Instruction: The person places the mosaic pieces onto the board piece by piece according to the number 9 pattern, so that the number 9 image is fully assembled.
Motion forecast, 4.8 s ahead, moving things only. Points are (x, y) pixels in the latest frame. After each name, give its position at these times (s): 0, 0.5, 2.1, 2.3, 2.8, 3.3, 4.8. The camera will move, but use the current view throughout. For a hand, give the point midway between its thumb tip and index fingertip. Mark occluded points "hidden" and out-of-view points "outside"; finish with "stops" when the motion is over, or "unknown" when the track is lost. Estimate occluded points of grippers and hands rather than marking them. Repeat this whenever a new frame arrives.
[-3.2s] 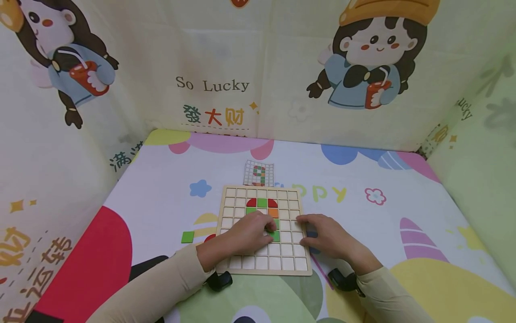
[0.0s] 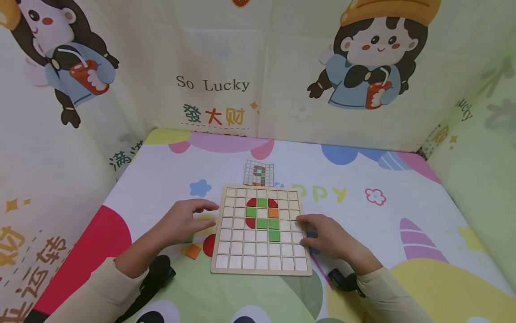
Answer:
green square tile: (189, 240) (189, 240) (189, 240) (188, 236) (188, 235) (190, 232) (198, 223)
left hand: (214, 218) (204, 220) (188, 237) (187, 238) (188, 238) (188, 235) (197, 228)

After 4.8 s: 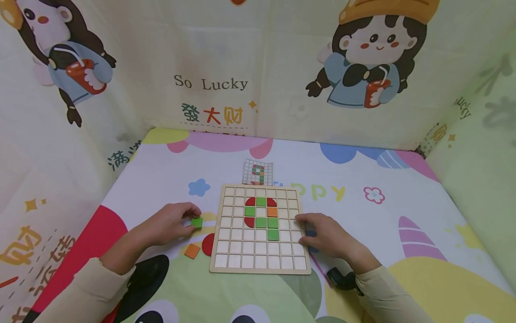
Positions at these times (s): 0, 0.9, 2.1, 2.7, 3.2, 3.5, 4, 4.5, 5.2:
green square tile: (197, 223) (221, 222) (244, 222) (257, 227) (261, 232) (264, 234) (268, 237) (268, 243) (271, 247)
left hand: (196, 227) (220, 225) (243, 226) (257, 230) (262, 236) (265, 238) (268, 241) (269, 246) (271, 251)

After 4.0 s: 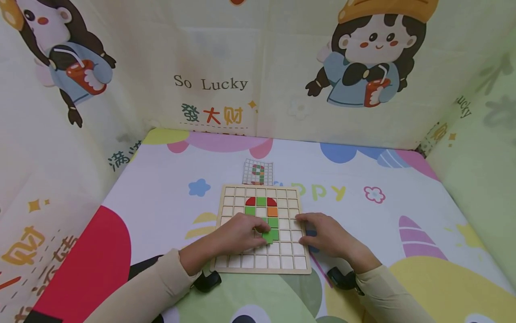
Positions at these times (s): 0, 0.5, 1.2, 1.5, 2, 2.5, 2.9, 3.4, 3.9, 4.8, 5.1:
green square tile: (268, 237) (268, 242) (271, 246) stops
left hand: (268, 241) (269, 246) (271, 251) (272, 250) (270, 248) (271, 248) (273, 248) (273, 251) (271, 250) (267, 244) (262, 238)

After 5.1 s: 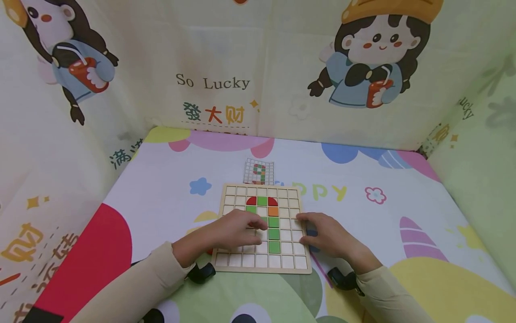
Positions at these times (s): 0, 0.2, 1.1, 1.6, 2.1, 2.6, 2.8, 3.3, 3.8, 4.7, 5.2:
left hand: (263, 238) (258, 234) (231, 229) (217, 230) (211, 234) (210, 236) (210, 236) (209, 235) (209, 232) stops

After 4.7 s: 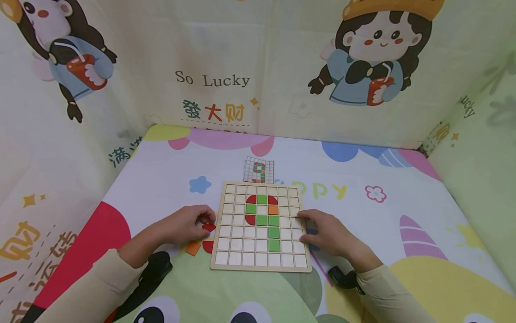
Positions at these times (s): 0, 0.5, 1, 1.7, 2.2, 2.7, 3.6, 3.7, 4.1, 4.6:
red quarter-circle tile: (209, 227) (209, 227) (209, 226) (211, 225) (211, 225) (213, 222) (232, 229) (235, 231) (248, 236) (258, 243)
left hand: (209, 231) (206, 229) (208, 228) (209, 230) (208, 229) (210, 225) (230, 234) (233, 235) (247, 240) (257, 249)

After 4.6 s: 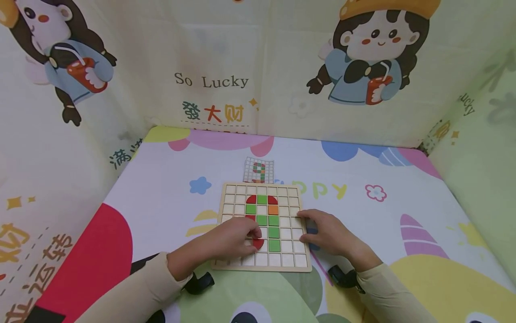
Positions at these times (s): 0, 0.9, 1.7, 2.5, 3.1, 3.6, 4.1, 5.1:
red quarter-circle tile: (258, 243) (271, 256) stops
left hand: (257, 249) (271, 260) (272, 262) (274, 260) (274, 259) (273, 259) (274, 257) (263, 250)

